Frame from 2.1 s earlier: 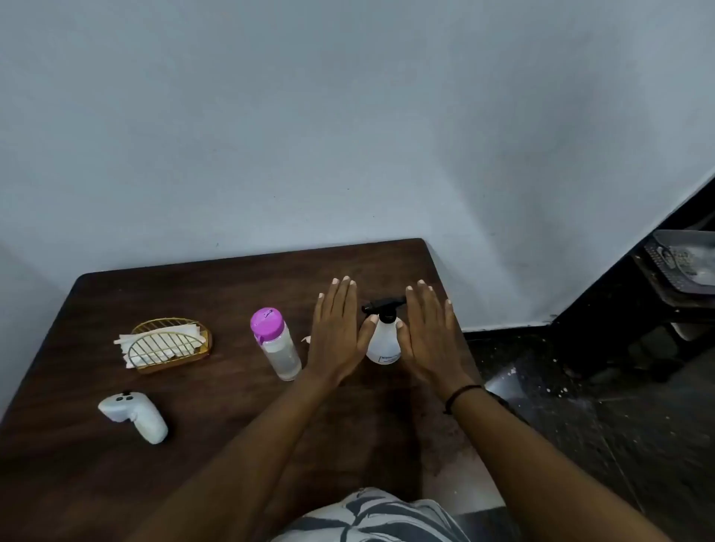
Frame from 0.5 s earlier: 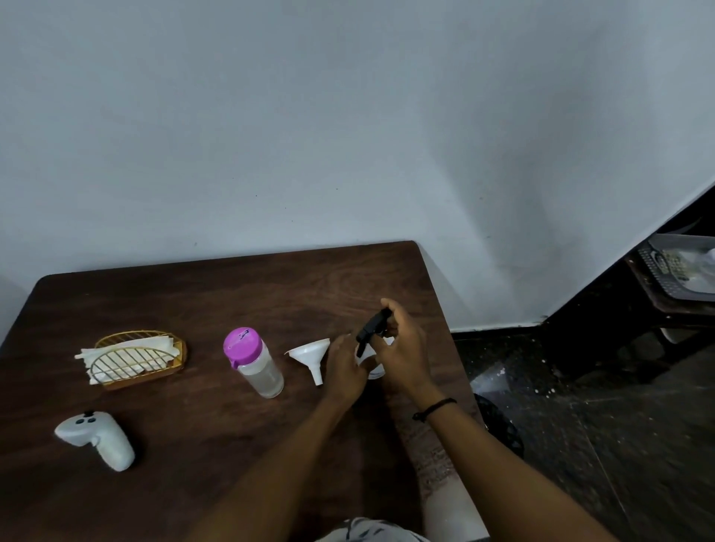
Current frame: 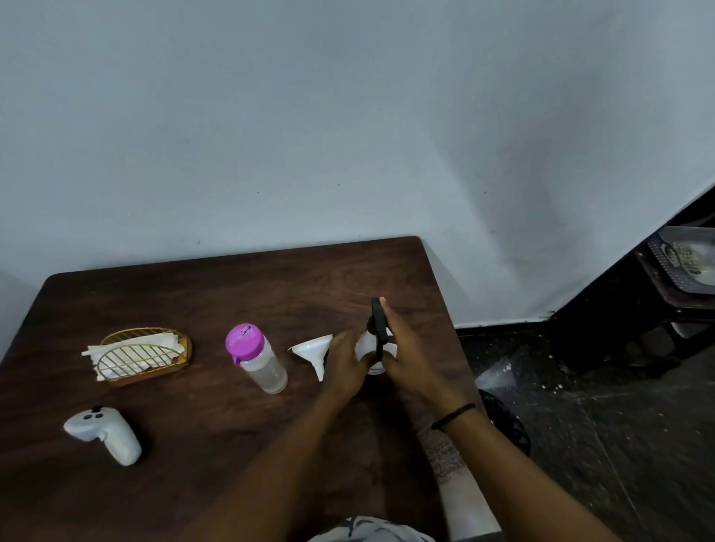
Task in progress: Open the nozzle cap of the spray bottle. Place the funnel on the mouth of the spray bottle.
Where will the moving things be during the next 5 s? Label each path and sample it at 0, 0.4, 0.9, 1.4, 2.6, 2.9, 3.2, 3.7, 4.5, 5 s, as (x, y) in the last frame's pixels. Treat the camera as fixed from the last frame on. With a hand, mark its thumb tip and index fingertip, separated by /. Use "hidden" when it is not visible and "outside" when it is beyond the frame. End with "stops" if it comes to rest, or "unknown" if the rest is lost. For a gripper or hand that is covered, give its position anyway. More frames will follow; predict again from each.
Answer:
black spray nozzle with tube: (379, 322) (378, 323) (383, 323) (389, 321) (423, 292) (466, 262) (469, 264) (416, 320) (408, 333) (416, 328)
right hand: (375, 346)/(382, 302) (352, 340)/(381, 306) (363, 336)/(376, 315) (365, 333)/(390, 298) (392, 296)/(403, 284) (429, 265)/(440, 249) (446, 270)/(470, 245) (424, 336)/(427, 321) (414, 341)/(422, 331) (432, 339)/(437, 327)

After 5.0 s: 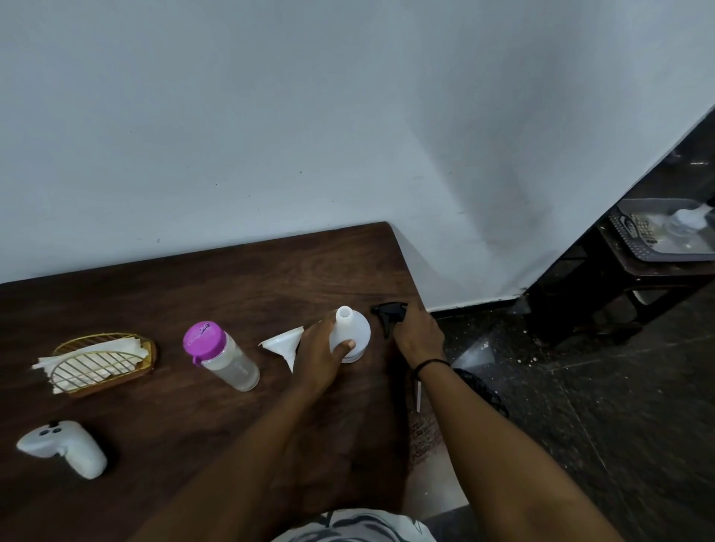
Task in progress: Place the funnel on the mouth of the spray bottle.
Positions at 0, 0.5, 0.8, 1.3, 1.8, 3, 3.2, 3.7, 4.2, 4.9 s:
white plastic funnel: (284, 344) (284, 344) (284, 344) (281, 348) (280, 346) (328, 274) (342, 278) (345, 294) stops
left hand: (352, 338)/(337, 317) (351, 337)/(329, 310) (323, 339)/(306, 313) (289, 369)/(272, 347) (303, 363)/(254, 337) (310, 274)/(299, 269) (326, 285)/(311, 265) (334, 304)/(318, 282) (328, 305)/(314, 286) (201, 297)/(207, 286)
right hand: (404, 323)/(408, 310) (383, 314)/(388, 311) (359, 320)/(357, 316) (294, 350)/(292, 339) (288, 353)/(293, 335) (354, 275)/(348, 259) (366, 279)/(370, 258) (369, 300)/(370, 277) (370, 303)/(375, 281) (230, 310)/(222, 302)

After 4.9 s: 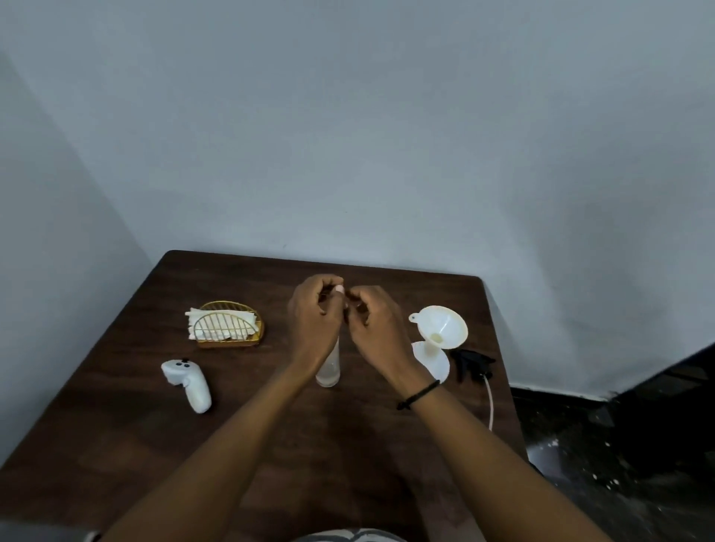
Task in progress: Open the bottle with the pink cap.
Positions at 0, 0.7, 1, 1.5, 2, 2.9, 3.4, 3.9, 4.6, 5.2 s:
clear plastic bottle: (328, 364) (320, 358) (320, 359) (319, 358) (320, 359) (322, 364) (322, 365) (321, 366) (320, 360) (321, 344)
pink bottle cap: (319, 324) (317, 323) (319, 324) (319, 324) (318, 324) (320, 322) (319, 322) (317, 323) (315, 322) (348, 301)
left hand: (336, 289)/(342, 282) (322, 357)/(312, 333) (326, 347)/(320, 326) (330, 346)/(320, 321) (328, 345)/(319, 321) (337, 344)/(311, 328) (329, 349)/(319, 324) (328, 347)/(319, 325) (326, 347)/(320, 327) (337, 346)/(318, 323)
right hand: (351, 306)/(346, 298) (299, 333)/(321, 316) (307, 343)/(310, 302) (306, 337)/(317, 299) (301, 336)/(320, 299) (305, 339)/(320, 297) (304, 333)/(323, 291) (299, 334)/(320, 289) (302, 343)/(317, 292) (342, 310)/(349, 279)

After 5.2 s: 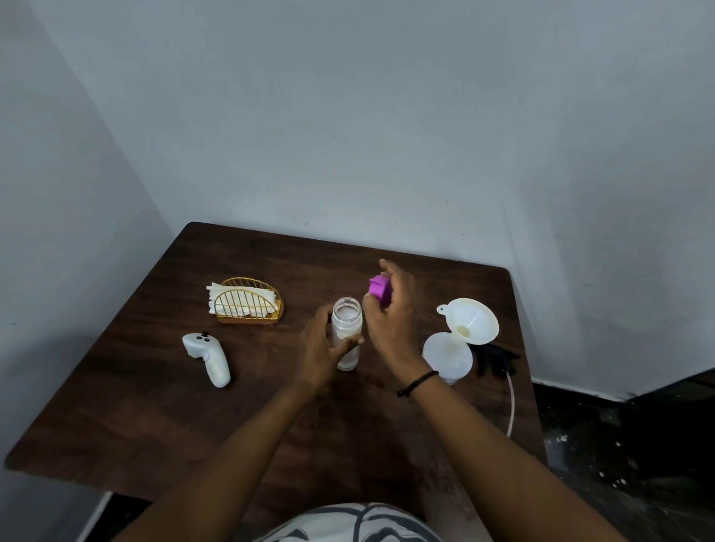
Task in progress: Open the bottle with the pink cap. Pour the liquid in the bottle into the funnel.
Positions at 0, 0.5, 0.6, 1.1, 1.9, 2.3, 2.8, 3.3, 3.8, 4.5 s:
clear plastic bottle: (347, 331) (347, 332) (347, 331) (346, 330) (401, 309) (484, 331) (524, 373) (535, 388) (540, 392) (542, 389)
pink bottle cap: (380, 289) (375, 330) (377, 337) (374, 347) (394, 365) (394, 365) hidden hidden hidden hidden
left hand: (364, 334)/(344, 308) (364, 339)/(340, 307) (363, 338)/(340, 306) (361, 338)/(339, 307) (421, 306)/(399, 273) (454, 277)/(460, 284) (447, 302)/(439, 315) stops
right hand: (372, 298)/(380, 266) (369, 334)/(372, 331) (372, 343)/(376, 336) (360, 354)/(373, 326) (390, 315)/(415, 281) (467, 321)/(490, 292) (503, 357)/(517, 327) (505, 367)/(519, 348) (503, 369)/(518, 346) (501, 363)/(516, 334)

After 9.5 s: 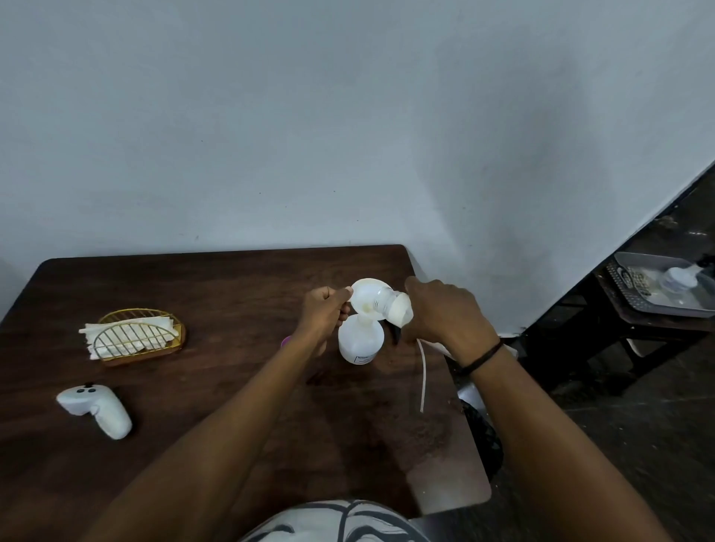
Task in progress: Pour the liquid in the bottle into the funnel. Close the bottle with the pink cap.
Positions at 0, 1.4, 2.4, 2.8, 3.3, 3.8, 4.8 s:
white plastic funnel: (368, 297) (359, 296) (344, 280) stops
clear plastic bottle: (436, 330) (445, 288) (404, 333) (376, 324) (312, 316) (300, 312) (296, 304)
pink bottle cap: (286, 341) (286, 341) (298, 324) (303, 318) (285, 225) (282, 234) (282, 232)
left hand: (349, 289)/(346, 304) (346, 283)/(340, 307) (304, 361)/(305, 337) (313, 324)/(302, 312) (290, 228)/(286, 222) (286, 241)/(292, 226) (294, 236)/(278, 231)
right hand: (405, 323)/(413, 292) (425, 315)/(413, 296) (381, 325)/(394, 303) (350, 299)/(369, 279) (296, 290)/(315, 272) (280, 285)/(293, 261) (290, 281)/(293, 256)

